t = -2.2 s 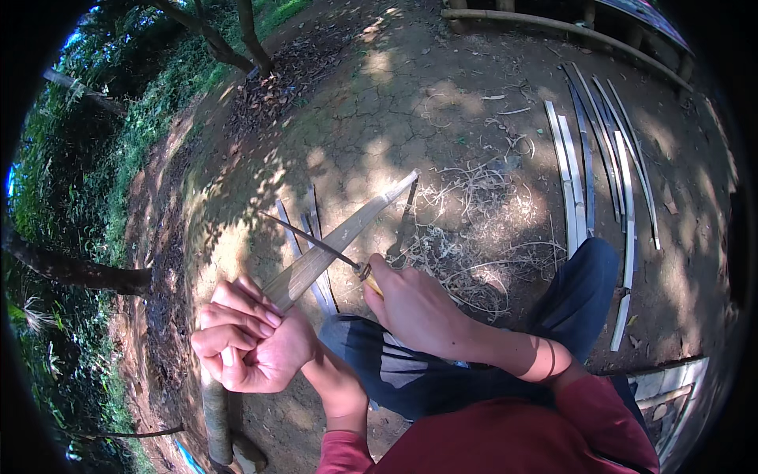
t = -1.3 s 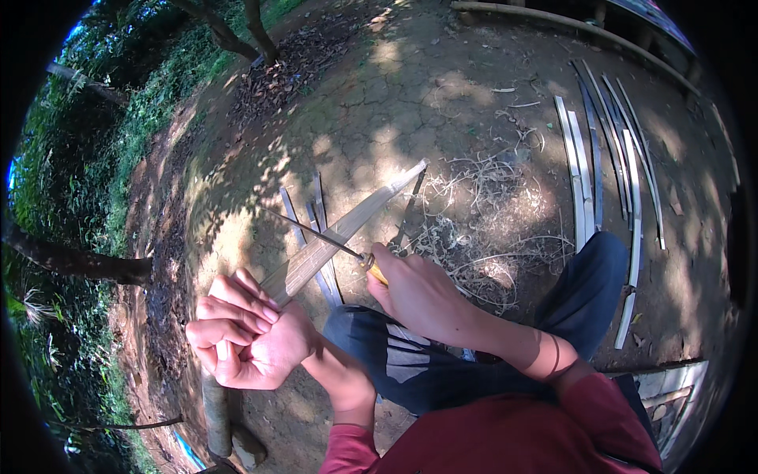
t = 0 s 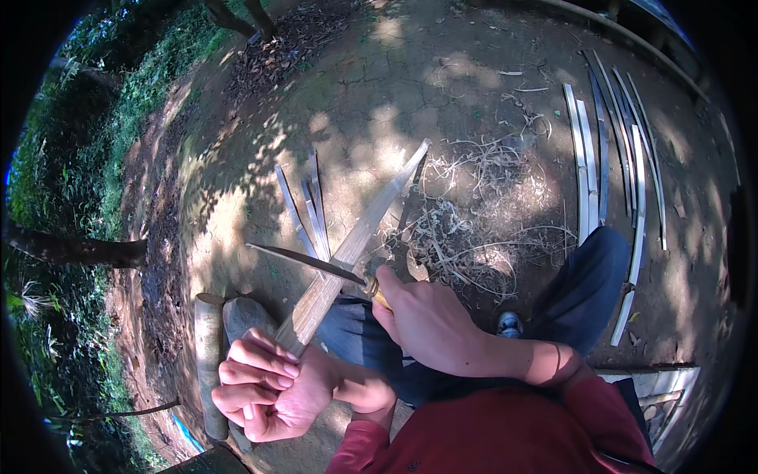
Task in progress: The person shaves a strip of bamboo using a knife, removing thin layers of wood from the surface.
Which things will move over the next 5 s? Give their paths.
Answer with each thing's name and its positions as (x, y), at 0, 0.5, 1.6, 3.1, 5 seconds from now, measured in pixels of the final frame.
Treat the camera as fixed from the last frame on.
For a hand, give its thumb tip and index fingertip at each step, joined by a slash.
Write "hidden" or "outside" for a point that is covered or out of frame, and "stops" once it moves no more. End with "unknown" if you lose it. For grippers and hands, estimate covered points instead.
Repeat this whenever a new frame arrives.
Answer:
long pale bamboo strip: (351, 250) (353, 244) (357, 248) (372, 248) (381, 253)
knife with yellow handle: (338, 271) (345, 259) (365, 243) (364, 267) (386, 253)
left hand: (248, 402)/(270, 393) (249, 392)/(269, 385) (252, 405)/(272, 395) (258, 405)/(276, 396) (268, 428)/(283, 414)
right hand: (389, 294)/(401, 279) (394, 282)/(405, 270) (394, 285)/(404, 270) (394, 293)/(400, 270) (409, 289)/(417, 274)

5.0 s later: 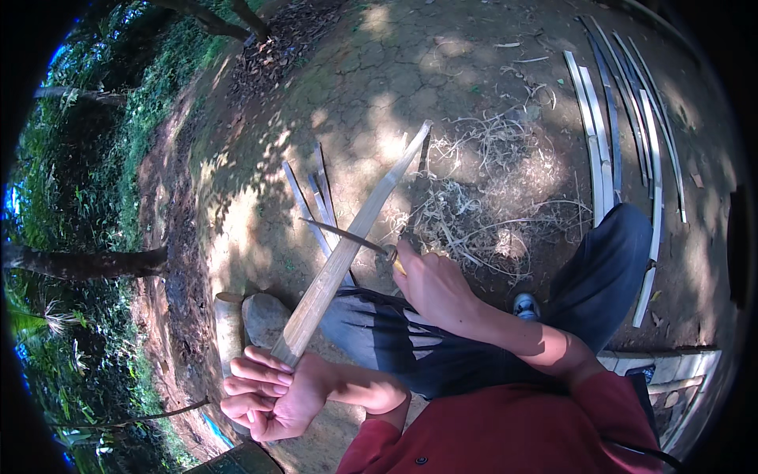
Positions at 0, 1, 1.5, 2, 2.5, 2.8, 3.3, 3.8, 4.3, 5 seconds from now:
knife with yellow handle: (368, 244) (364, 262) (363, 249) (385, 223) (388, 216) (418, 179) (342, 305) (338, 276) (319, 297) (348, 283)
right hand: (395, 280)/(404, 263) (399, 279)/(407, 263) (400, 266)/(407, 247) (408, 243)/(413, 228) (410, 236)/(416, 225) (430, 209)/(438, 204) (378, 320)/(383, 303) (378, 307)/(384, 284) (375, 320)/(378, 291) (394, 303)/(401, 283)

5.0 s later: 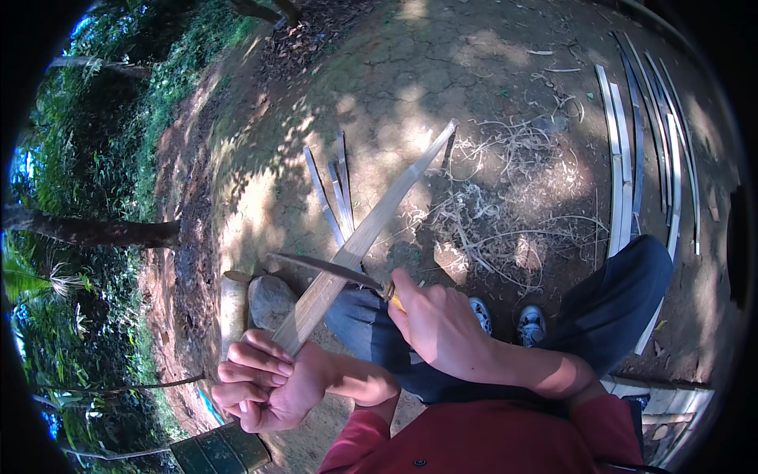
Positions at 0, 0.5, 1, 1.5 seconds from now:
knife with yellow handle: (356, 277) (353, 295) (401, 221) (412, 205)
right hand: (401, 303)/(411, 283) (402, 321)/(412, 297) (423, 259)/(433, 247) (427, 231)/(434, 220)

